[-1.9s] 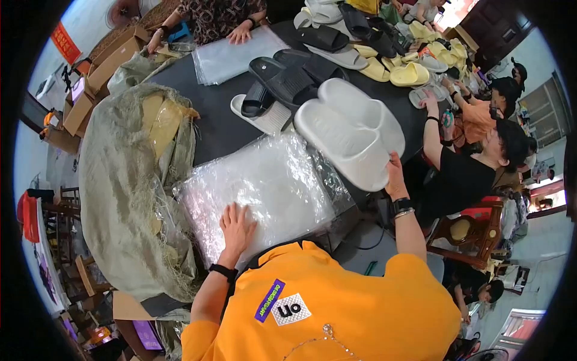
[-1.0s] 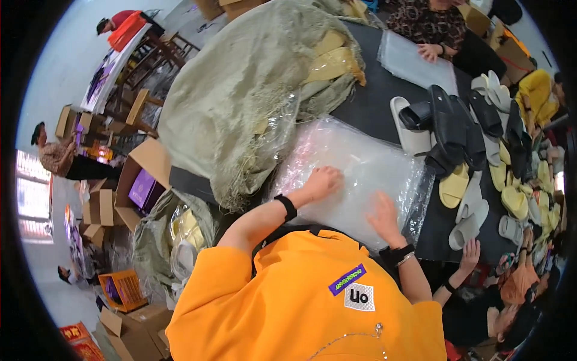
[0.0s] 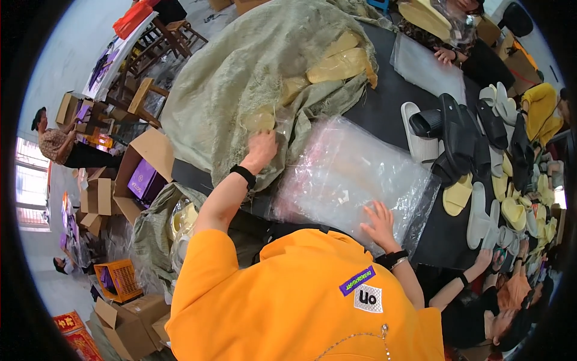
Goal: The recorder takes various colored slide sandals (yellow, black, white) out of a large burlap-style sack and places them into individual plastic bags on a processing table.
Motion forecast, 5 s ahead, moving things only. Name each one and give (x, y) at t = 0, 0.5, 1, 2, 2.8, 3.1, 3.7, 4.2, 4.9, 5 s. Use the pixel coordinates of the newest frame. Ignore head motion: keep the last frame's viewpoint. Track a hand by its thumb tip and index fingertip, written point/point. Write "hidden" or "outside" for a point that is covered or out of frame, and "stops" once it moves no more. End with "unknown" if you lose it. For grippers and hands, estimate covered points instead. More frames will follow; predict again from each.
pair of yellow slide sandals: (261, 119) (254, 122) (302, 133) (374, 175) (362, 175) (362, 175) (358, 181) (354, 186) (348, 186) (348, 185)
clear plastic bag: (269, 122) (251, 128) (295, 128) (365, 176) (359, 190) (357, 193) (352, 201) (347, 203) (341, 208) (342, 206)
large gray-green woven sack: (257, 86) (264, 91) (258, 126) stops
left hand: (277, 144)/(271, 136) (271, 159)/(268, 143) (326, 116)/(328, 116) (323, 135)/(324, 120) (305, 170)/(298, 160) (308, 181)/(308, 178) (294, 184)/(301, 184) (277, 174)/(292, 183) (284, 178)/(292, 178) (284, 176)/(291, 175)
right hand: (363, 227)/(367, 208) (362, 226)/(366, 208) (363, 225)/(366, 207) (415, 198)/(409, 191) (401, 221)/(397, 214) (392, 224)/(394, 213) (393, 229)/(396, 223) (393, 233)/(399, 225) (366, 277)/(370, 273) (367, 269)/(370, 264)

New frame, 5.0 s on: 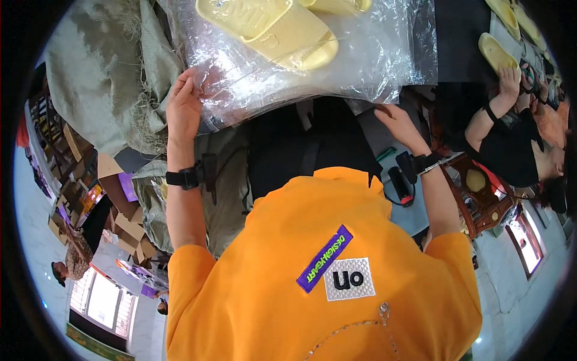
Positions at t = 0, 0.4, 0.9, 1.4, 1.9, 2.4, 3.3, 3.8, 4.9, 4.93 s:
pair of yellow slide sandals: (284, 20) (283, 11) (288, 20) (291, 17) (305, 18) (315, 15) (265, 25) (68, 63) outside (301, 17)
clear plastic bag: (293, 50) (296, 26) (297, 32) (301, 32) (288, 29) (296, 21) (282, 23) (294, 33) (301, 41) (299, 41)
left hand: (187, 77)/(197, 67) (190, 79)/(199, 75) (221, 99)/(238, 85) (229, 48)/(239, 7) (271, 81)/(266, 43) (302, 26)/(307, 0) (249, 34)/(256, 21) (58, 85)/(57, 73) (278, 4)/outside (291, 18)/(294, 7)
right hand: (377, 113)/(378, 104) (392, 111)/(385, 113) (393, 68)/(397, 47) (384, 52)/(385, 32) (371, 55)/(377, 31) (370, 50)/(378, 28) (389, 41)/(384, 33) (410, 48)/(403, 42) (369, 65)/(369, 33) (371, 63)/(371, 30)

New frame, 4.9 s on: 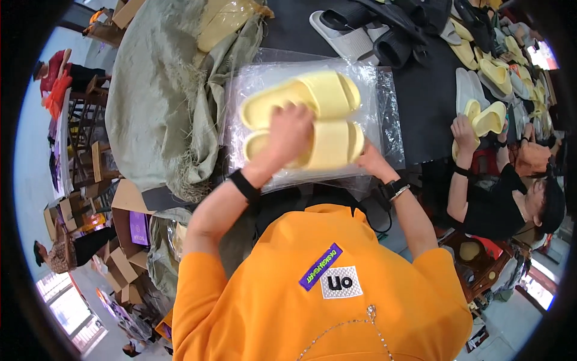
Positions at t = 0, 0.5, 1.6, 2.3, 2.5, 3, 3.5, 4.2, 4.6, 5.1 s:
pair of yellow slide sandals: (304, 122) (236, 121) (301, 106) (378, 114) (399, 111) (464, 87) (453, 71) stops
clear plastic bag: (307, 140) (304, 128) (304, 128) hidden hidden hidden hidden hidden hidden hidden
left hand: (297, 122)/(299, 114) (227, 131)/(222, 126) (281, 114)/(283, 105) (315, 126)/(326, 119) (322, 144)/(332, 131) (303, 159)/(304, 140) (302, 149)/(302, 130) (236, 123)/(221, 118) (241, 120)/(229, 114) (185, 130)/(175, 132)
right hand: (352, 155)/(353, 130) (364, 165)/(359, 137) (363, 145)/(371, 124) (376, 133)/(378, 122) (391, 132)/(393, 121) (450, 115)/(457, 109) (395, 119)/(406, 109) (380, 132)/(383, 125) (371, 136)/(380, 125) (372, 138)/(376, 128)

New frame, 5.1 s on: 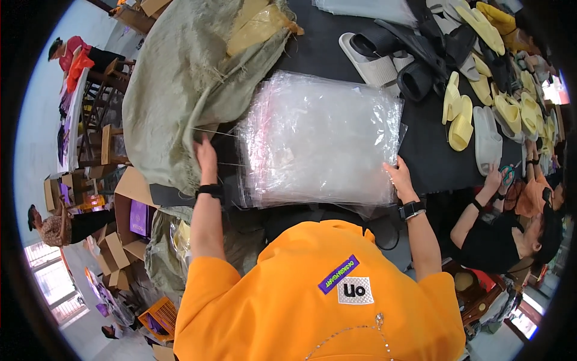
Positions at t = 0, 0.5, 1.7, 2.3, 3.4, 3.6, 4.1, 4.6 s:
stack of clear plastic bags: (320, 143) (324, 143) (316, 139) (317, 136) (326, 132) stops
large gray-green woven sack: (197, 86) (195, 86) (195, 86) (195, 86) (195, 86) (193, 84) (196, 81) (183, 93)
left hand: (205, 132)/(194, 132) (252, 138)/(237, 138) (258, 145)/(239, 140) (257, 146)/(238, 144) (255, 137)/(245, 126) (247, 115)/(246, 102) (182, 96)/(174, 83) (143, 117)/(135, 107)
right hand: (385, 165)/(389, 155) (380, 160)/(380, 154) (366, 161)/(374, 149) (366, 157)/(370, 147) (356, 165)/(362, 137) (344, 179)/(349, 150) (344, 181)/(353, 149) (347, 181)/(356, 148)

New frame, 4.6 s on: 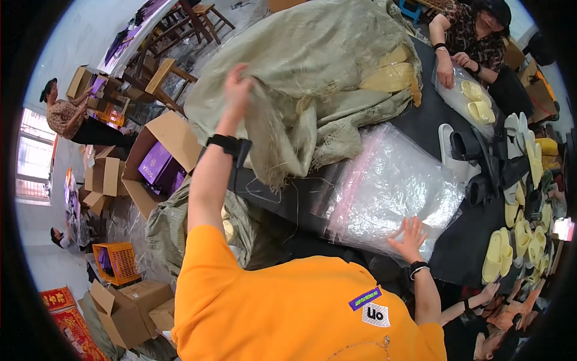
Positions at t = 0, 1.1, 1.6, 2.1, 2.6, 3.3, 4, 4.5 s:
pair of yellow slide sandals: hidden (327, 98) (329, 96) (384, 102) (367, 164) (369, 163) (395, 205) (396, 206)
clear plastic bag: hidden (327, 98) (328, 93) (377, 96) (372, 157) (374, 158) (397, 197) (403, 202)
left hand: (249, 81)/(245, 65) (341, 90)/(330, 92) (330, 71)/(326, 77) (340, 45)/(348, 49) (382, 76)/(387, 81) (335, 149)/(329, 147) (360, 172)/(361, 164) (401, 150)/(397, 131)
right hand: (388, 243)/(408, 219) (386, 244)/(406, 223) (386, 243)/(406, 221) (385, 240)/(404, 218) (371, 233)/(384, 190) (393, 193)/(404, 195) (432, 209)/(432, 192) (436, 235)/(434, 233)

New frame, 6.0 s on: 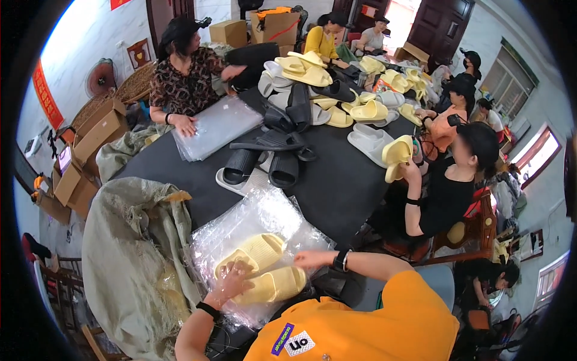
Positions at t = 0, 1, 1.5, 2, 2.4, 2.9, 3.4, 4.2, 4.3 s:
pair of yellow slide sandals: (260, 269) (250, 260) (205, 280) (226, 251) (228, 246) (262, 260) (213, 254) (242, 226) (254, 246)
clear plastic bag: (261, 266) (260, 263) (261, 262) (265, 258) (261, 263) (260, 264) (264, 260) stops
left hand: (250, 286)/(251, 270) (249, 267)/(245, 262) (200, 287)/(196, 282) (216, 260)/(213, 251) (230, 245)/(226, 242) (264, 259)/(261, 255) (217, 256)/(213, 253) (243, 231)/(239, 227) (254, 251)/(249, 246)
right hand: (294, 266)/(297, 263) (300, 249)/(299, 248) (314, 231)/(315, 232) (307, 243)/(308, 231) (308, 250)/(304, 240) (312, 242)/(309, 242) (309, 246)/(304, 240) (319, 247)/(316, 236) (318, 247)/(315, 236)

